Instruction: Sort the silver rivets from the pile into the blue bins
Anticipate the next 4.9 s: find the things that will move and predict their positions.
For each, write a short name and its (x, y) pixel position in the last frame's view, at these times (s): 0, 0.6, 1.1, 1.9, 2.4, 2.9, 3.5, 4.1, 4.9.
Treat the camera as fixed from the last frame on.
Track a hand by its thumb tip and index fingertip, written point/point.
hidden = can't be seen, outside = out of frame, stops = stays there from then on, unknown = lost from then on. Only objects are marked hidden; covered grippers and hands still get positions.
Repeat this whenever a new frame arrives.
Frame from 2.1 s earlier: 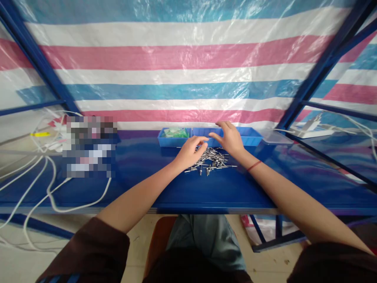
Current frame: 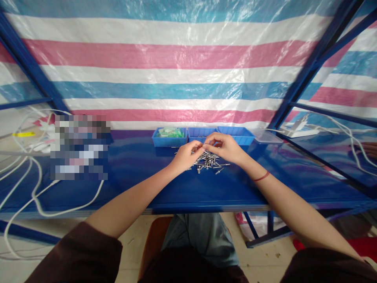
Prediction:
silver rivet: hidden hidden hidden (212, 151) (205, 146) (203, 145) (209, 130) hidden hidden
silver rivet: hidden hidden hidden hidden hidden hidden hidden (215, 163) (207, 145)
left hand: (205, 149)/(204, 149) (203, 145)/(201, 143) (204, 151)/(205, 148) (204, 152)/(206, 150) (205, 150)/(207, 150) (206, 150)/(204, 152) (205, 146)/(204, 137) (202, 149)/(206, 147) (207, 149)/(207, 152)
right hand: (203, 146)/(205, 147) (207, 141)/(205, 142) (219, 148)/(217, 150) (215, 155)/(213, 157) (207, 146)/(205, 144) (204, 146)/(203, 147) (211, 132)/(209, 134) (220, 168)/(217, 169) (206, 145)/(208, 143)

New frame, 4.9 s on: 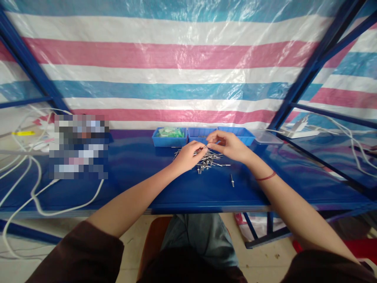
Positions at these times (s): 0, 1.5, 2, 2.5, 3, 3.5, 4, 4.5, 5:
silver rivet: hidden hidden hidden (204, 152) (199, 145) (200, 142) (198, 143) (202, 133) hidden
left hand: (207, 149)/(206, 152) (201, 148)/(205, 145) (201, 149)/(205, 149) (200, 147)/(203, 147) (200, 147)/(199, 152) (199, 144)/(200, 146) (202, 147)/(200, 148) (197, 139)/(197, 135) (195, 138)/(197, 137)
right hand: (206, 146)/(208, 144) (216, 162)/(210, 165) (210, 164)/(211, 165) (207, 160)/(206, 161) (199, 145)/(201, 140) (200, 142)/(203, 139) (199, 143)/(198, 145) (206, 135)/(203, 136) (209, 153)/(206, 156)

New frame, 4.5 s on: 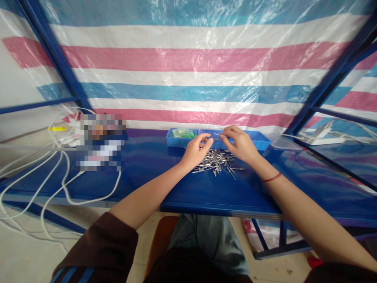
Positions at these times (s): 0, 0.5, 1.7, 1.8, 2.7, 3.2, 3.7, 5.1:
silver rivet: hidden hidden hidden (221, 159) (216, 142) (215, 145) (216, 135) hidden
left hand: (212, 140)/(212, 137) (210, 139)/(212, 139) (213, 144)/(215, 146) (213, 144)/(215, 146) (216, 144)/(219, 149) (218, 150)/(217, 151) (211, 142)/(209, 138) (218, 149)/(219, 150)
right hand: (222, 137)/(218, 138) (223, 155)/(220, 158) (227, 165)/(223, 166) (226, 164)/(222, 166) (216, 144)/(215, 145) (215, 143)/(215, 145) (221, 136)/(216, 139) (215, 142)/(215, 144)

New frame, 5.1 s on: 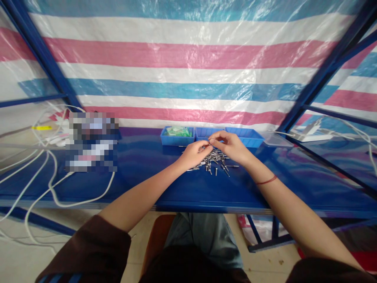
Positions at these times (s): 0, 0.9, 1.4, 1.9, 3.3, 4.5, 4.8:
silver rivet: (209, 142) (205, 145) (210, 136) (222, 131) hidden hidden hidden
silver rivet: hidden (227, 189) (227, 189) (221, 193) (209, 140) hidden hidden
left hand: (213, 148)/(214, 148) (207, 148)/(209, 147) (208, 143)/(208, 138) (218, 202)/(221, 201) (208, 141)/(206, 137) (195, 148)/(206, 149) (190, 149)/(199, 149)
right hand: (209, 141)/(209, 142) (207, 145)/(207, 146) (214, 138)/(211, 139) (223, 132)/(222, 130) (207, 142)/(207, 148) (221, 135)/(217, 131) (205, 158)/(200, 154)

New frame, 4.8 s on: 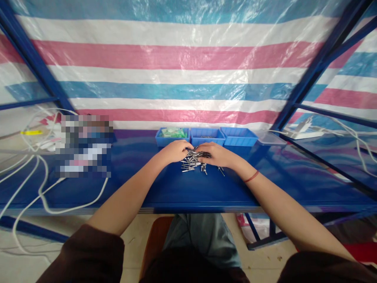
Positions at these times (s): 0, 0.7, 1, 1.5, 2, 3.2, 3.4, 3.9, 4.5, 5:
pile of silver rivets: (198, 160) (205, 159) stops
silver rivet: hidden hidden hidden hidden hidden hidden hidden hidden (210, 148) (199, 141)
left hand: (185, 150)/(194, 149) (183, 155)/(190, 154) (181, 153)/(189, 151) (179, 151)/(186, 152) (180, 157)/(180, 154) (190, 157)/(188, 153) (196, 168)/(191, 150) (192, 173)/(190, 158) (192, 173)/(190, 159) (200, 142)/(200, 143)
right hand: (200, 158)/(195, 154) (222, 149)/(218, 149) (227, 149)/(221, 149) (225, 149)/(221, 150) (220, 162)/(211, 155) (224, 150)/(222, 150) (242, 164)/(244, 147) (232, 177)/(233, 153) (210, 150)/(210, 153) (196, 140)/(197, 143)

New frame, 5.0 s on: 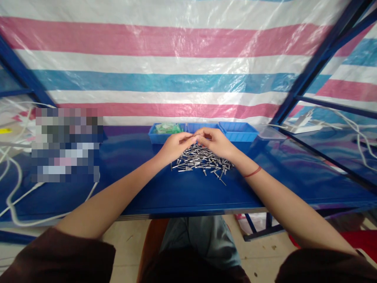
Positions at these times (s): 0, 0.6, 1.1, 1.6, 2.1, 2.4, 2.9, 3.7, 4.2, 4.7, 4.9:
silver rivet: (196, 138) (196, 137) (193, 137) (200, 125) hidden hidden hidden hidden hidden hidden hidden
silver rivet: hidden hidden hidden hidden hidden hidden hidden (202, 139) (201, 138) (200, 138) (214, 121)
left hand: (197, 138)/(198, 139) (197, 140)/(197, 143) (195, 140)/(193, 138) (196, 143)/(193, 130) (195, 164)/(184, 143) (197, 165)/(187, 146) (196, 153)/(194, 144) (203, 141)/(202, 145) (201, 142)/(200, 142) (199, 139)/(195, 137) (199, 141)/(197, 134)
right hand: (193, 137)/(194, 140) (196, 137)/(198, 135) (195, 139)/(194, 136) (201, 127)/(200, 130) (218, 161)/(222, 141) (209, 171)/(213, 147) (197, 153)/(196, 152) (201, 138)/(196, 139) (201, 137)/(201, 138) (200, 140)/(199, 144) (216, 125)/(214, 130)

